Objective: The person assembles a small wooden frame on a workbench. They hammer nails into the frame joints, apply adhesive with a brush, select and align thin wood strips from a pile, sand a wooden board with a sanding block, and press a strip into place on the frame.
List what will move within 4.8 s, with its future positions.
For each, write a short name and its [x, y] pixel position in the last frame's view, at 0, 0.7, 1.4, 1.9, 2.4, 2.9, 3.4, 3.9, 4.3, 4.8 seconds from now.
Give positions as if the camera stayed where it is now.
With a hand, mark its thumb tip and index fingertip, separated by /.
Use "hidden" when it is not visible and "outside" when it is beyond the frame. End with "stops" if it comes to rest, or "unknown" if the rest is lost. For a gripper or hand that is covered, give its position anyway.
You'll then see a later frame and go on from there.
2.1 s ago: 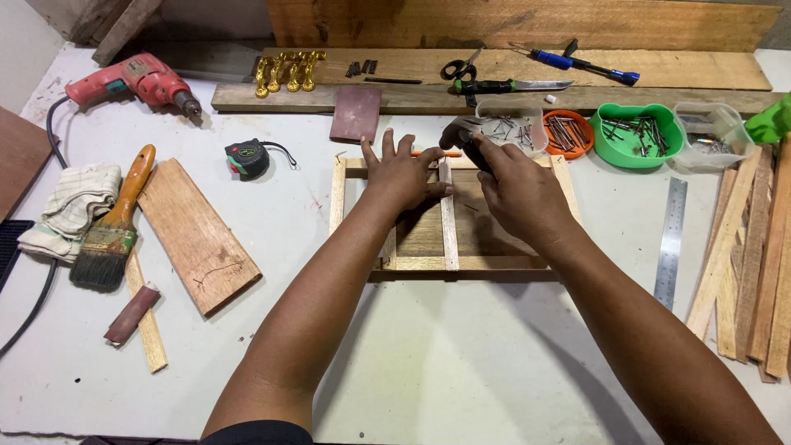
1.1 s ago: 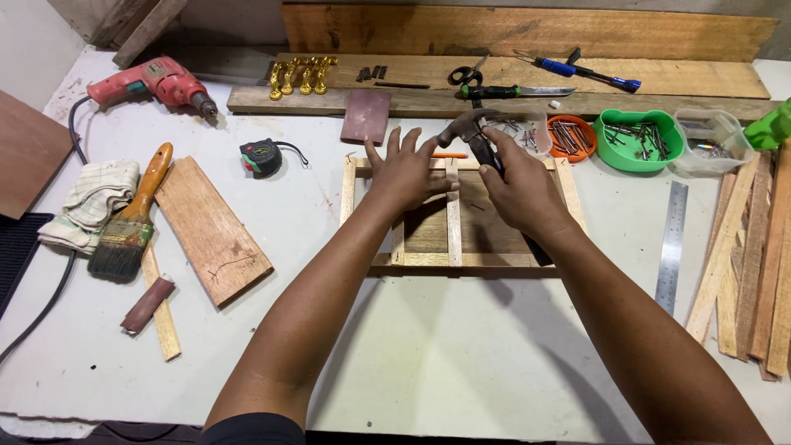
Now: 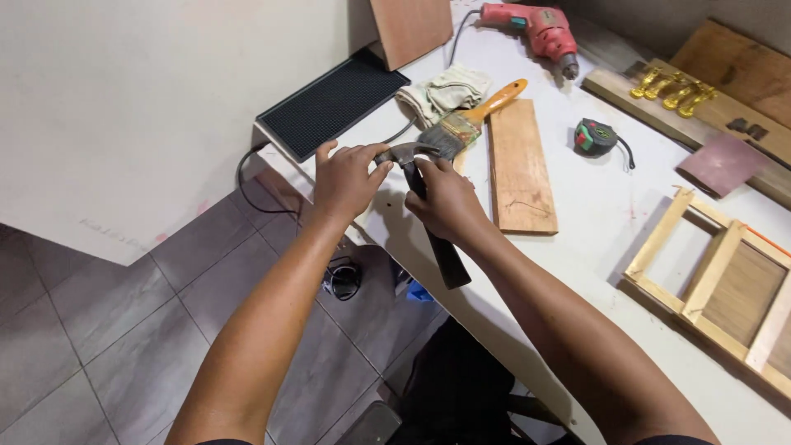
claw hammer with black handle: [430, 213] [411, 218] [396, 204] stops
left hand: [391, 165]/[385, 150] [421, 157]/[429, 137] [720, 332]/[740, 308] [730, 359]/[713, 329] [735, 361]/[721, 329] [734, 360]/[716, 330] [769, 362]/[741, 330] outside outside outside
right hand: [411, 196]/[418, 163] [423, 196]/[432, 173] [781, 337]/[780, 326] [750, 369]/[767, 362] [748, 369]/[766, 365] [752, 368]/[769, 362] [785, 375]/outside outside outside outside

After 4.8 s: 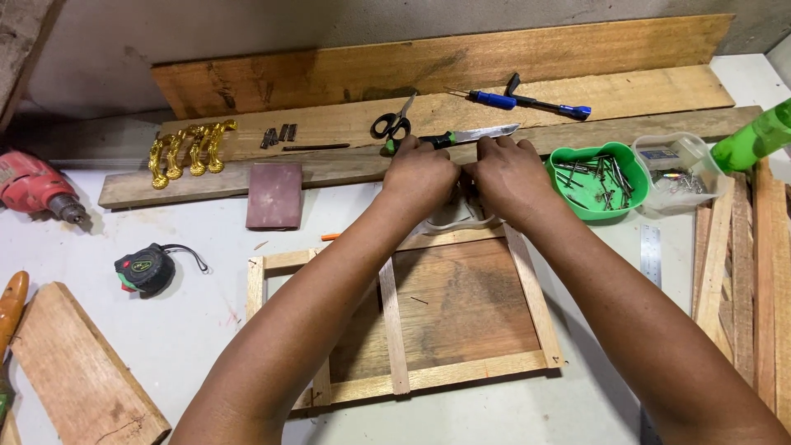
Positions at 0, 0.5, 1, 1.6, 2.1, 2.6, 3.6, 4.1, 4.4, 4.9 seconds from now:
small steel nail: hidden hidden [467, 185] [431, 320] [404, 377] [404, 381] hidden hidden hidden hidden
left hand: [450, 186]/[440, 182] [452, 185]/[449, 183] [461, 191]/[456, 186] [426, 339]/[420, 330] [406, 410]/[396, 369] [405, 399]/[390, 376] [237, 435]/[219, 405] outside outside outside
right hand: [478, 184]/[472, 176] [477, 176]/[477, 170] [479, 190]/[485, 181] [445, 317]/[440, 305] [412, 383]/[420, 368] [412, 389]/[416, 372] outside/[223, 428] outside outside outside

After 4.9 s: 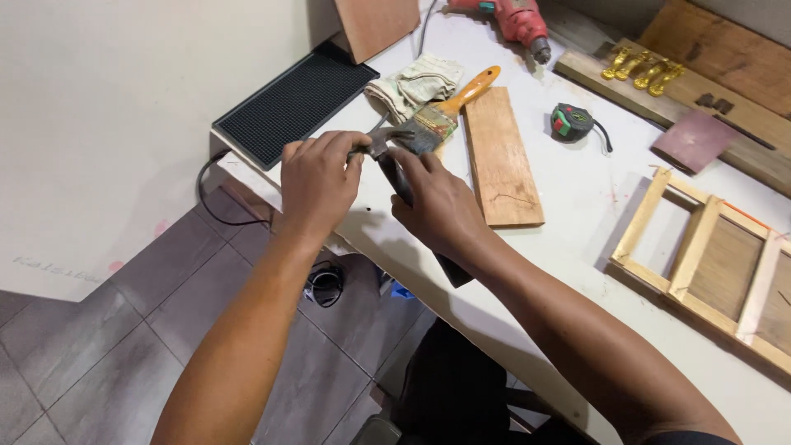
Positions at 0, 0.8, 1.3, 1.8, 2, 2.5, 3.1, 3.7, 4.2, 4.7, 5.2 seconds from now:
claw hammer with black handle: [418, 204] outside outside outside outside outside outside outside outside [535, 229] [403, 224]
left hand: [362, 157]/[365, 141] [771, 257]/outside [740, 355]/[790, 299] [738, 355]/[737, 320] [740, 357]/[741, 320] [733, 357]/[733, 319] [738, 356]/[735, 321] [738, 354]/[735, 317] [741, 290]/[767, 253] [494, 187]/[489, 161] [351, 188]/[343, 172]
right hand: [395, 202]/[395, 150] [773, 306]/outside outside outside outside outside outside outside [780, 325]/outside [519, 216]/[532, 172] [373, 208]/[385, 191]

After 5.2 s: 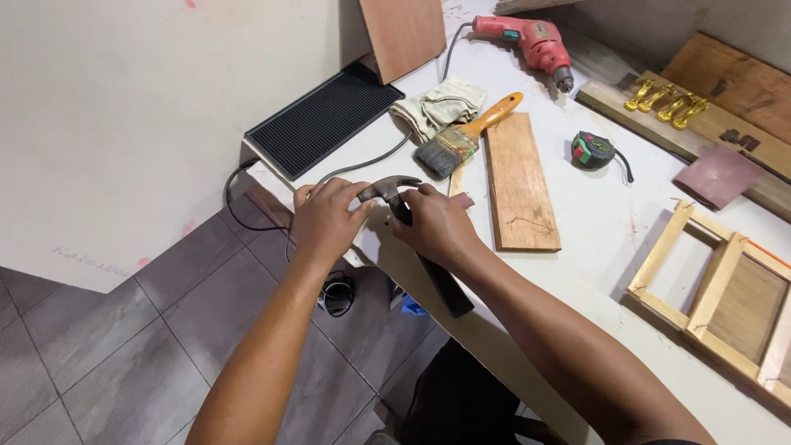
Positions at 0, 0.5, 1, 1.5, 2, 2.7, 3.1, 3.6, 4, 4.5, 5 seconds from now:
left hand: [374, 203]/[367, 187] [376, 203]/[370, 174] [603, 229]/[614, 218] [716, 300]/[702, 263] [707, 294]/[697, 260] [706, 293]/[696, 260] [707, 292]/[698, 261] [704, 292]/[697, 264] [715, 306]/[701, 268] [783, 294]/[788, 269] [784, 149]/[788, 141]
right hand: [394, 223]/[406, 207] [393, 226]/[398, 199] [595, 254]/[611, 226] [764, 339]/[784, 324] [744, 339]/[767, 318] [747, 322]/[774, 304] [747, 321]/[774, 304] [751, 321]/[779, 305] [756, 321]/outside outside outside

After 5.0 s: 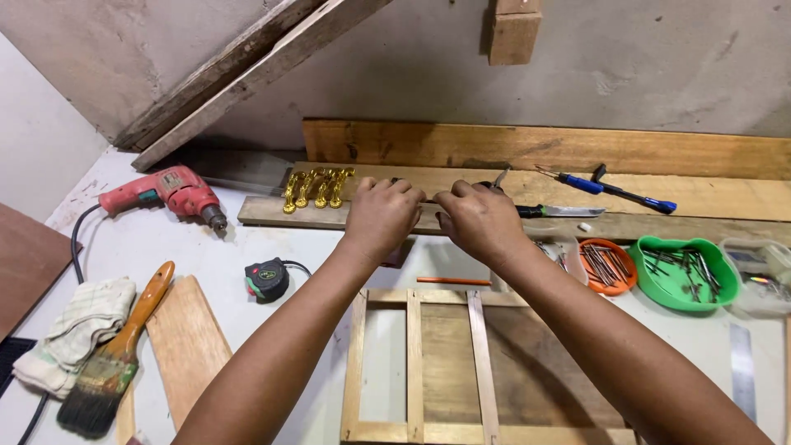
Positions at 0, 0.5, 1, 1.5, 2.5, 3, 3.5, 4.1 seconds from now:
thin dark metal nail punch: [428, 201] [422, 198] [443, 213] [536, 338] [545, 382] stops
left hand: [418, 208]/[416, 200] [400, 197]/[402, 199] [428, 213]/[422, 210] [513, 334]/[507, 332] [338, 435]/[336, 418] outside outside outside/[184, 422]
right hand: [444, 217]/[442, 202] [438, 208]/[440, 198] [463, 217]/[464, 212] [557, 344]/[562, 335] outside/[354, 426] outside outside outside/[270, 382]

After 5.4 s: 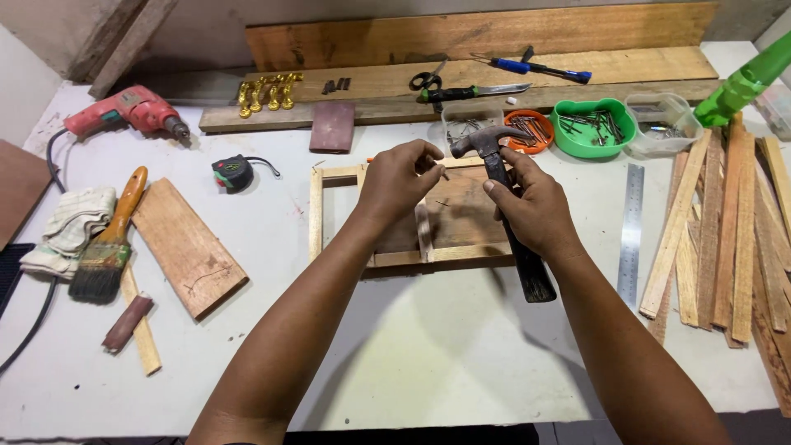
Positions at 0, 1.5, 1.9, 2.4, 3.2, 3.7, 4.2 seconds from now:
claw hammer with black handle: [510, 208] [464, 222] [457, 222] [485, 236] [503, 288] [498, 286] [421, 203]
thin dark metal nail punch: [435, 166] [418, 173] [415, 171] [430, 194] [434, 246] [428, 246] [362, 179]
left hand: [441, 167]/[437, 158] [424, 182]/[429, 172] [421, 184]/[429, 172] [426, 211]/[436, 202] [434, 258]/[438, 238] [431, 257]/[438, 236] [370, 194]/[374, 186]
right hand: [487, 185]/[501, 152] [450, 223]/[445, 175] [443, 220]/[435, 177] [465, 237]/[470, 211] [491, 291]/[469, 246] [483, 288]/[458, 248] [403, 208]/[389, 170]

